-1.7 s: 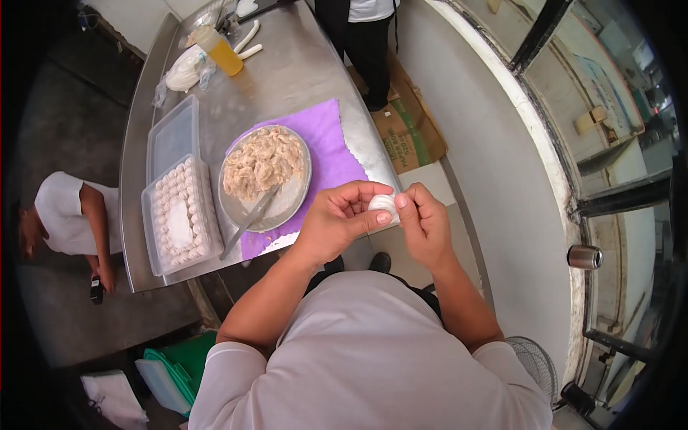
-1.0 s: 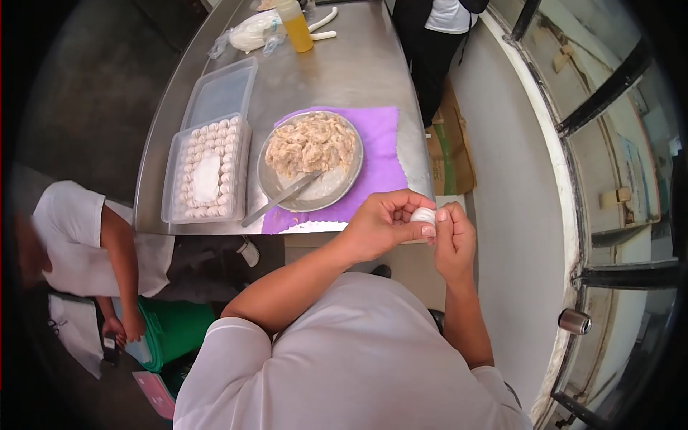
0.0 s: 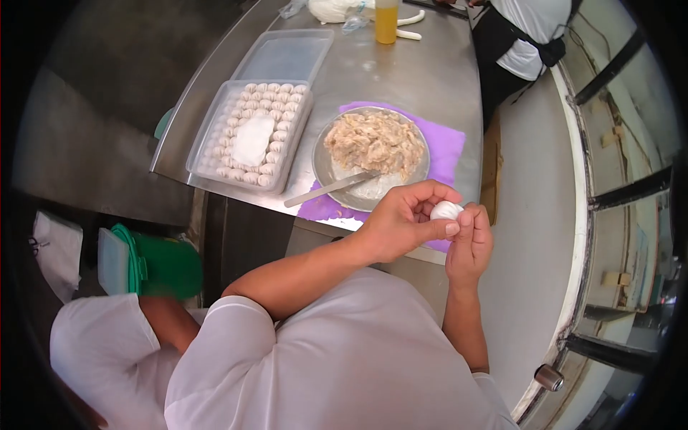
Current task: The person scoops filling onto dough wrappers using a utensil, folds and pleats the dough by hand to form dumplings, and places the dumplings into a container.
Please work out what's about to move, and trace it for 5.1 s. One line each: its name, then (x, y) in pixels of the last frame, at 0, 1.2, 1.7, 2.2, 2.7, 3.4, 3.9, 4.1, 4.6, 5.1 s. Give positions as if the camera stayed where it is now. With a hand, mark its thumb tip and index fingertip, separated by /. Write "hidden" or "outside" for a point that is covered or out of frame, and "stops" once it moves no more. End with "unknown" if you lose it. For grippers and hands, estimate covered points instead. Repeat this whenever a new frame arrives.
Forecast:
pleated white dumpling: (446, 213) (202, 157) (208, 157) stops
round white dough wrapper: (253, 141) (253, 141) (253, 141) (250, 138) (250, 140) (247, 143) (250, 143) (248, 143) (252, 140) (291, 106)
stack of white dough wrappers: (253, 143) (253, 143) (253, 143) (253, 143) (253, 143) (248, 148) (251, 148) (249, 148) (253, 148) (280, 130)
left hand: (454, 226)/(460, 201) (204, 165)/(205, 152) (211, 164)/(210, 151) (216, 165)/(212, 148) (198, 151)/(195, 147) (198, 150)/(197, 149) (204, 152)/(204, 149) (220, 144)/(222, 141) (237, 135)/(236, 135) (239, 136)/(237, 135)
right hand: (470, 214)/(456, 222) (264, 134)/(267, 135) (227, 143)/(231, 144) (242, 142)/(245, 136) (241, 143)/(244, 138) (242, 134)/(238, 130) (242, 137)/(243, 132) (242, 132)/(239, 128) (244, 128)/(245, 125) (289, 92)/(290, 89)

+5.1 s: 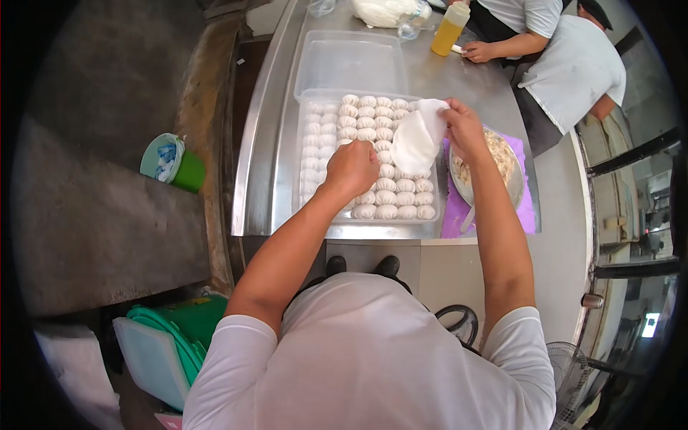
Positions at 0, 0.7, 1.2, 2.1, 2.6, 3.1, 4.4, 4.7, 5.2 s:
round white dough wrapper: (424, 127) (496, 149) (524, 249) (502, 236) (500, 230) (501, 232) (499, 230) (483, 232) (451, 259)
stack of white dough wrappers: (413, 153) (386, 174) stops
metal spreading knife: (469, 218) (469, 218) (492, 200) (485, 205) (512, 225) (507, 233) (461, 198) stops
left hand: (377, 164)/(368, 163) (389, 143)/(380, 126) (478, 220)/(474, 207) (463, 200)/(471, 199) (491, 226)/(501, 221) (492, 230)/(506, 225) (508, 223)/(501, 217) (485, 222)/(480, 222) (446, 299)/(457, 260)
right hand: (436, 114)/(433, 110) (524, 150)/(512, 134) (544, 254)/(539, 241) (523, 235)/(515, 225) (523, 225)/(511, 216) (524, 228)/(510, 219) (520, 231)/(508, 220) (494, 261)/(498, 229) (468, 291)/(482, 255)

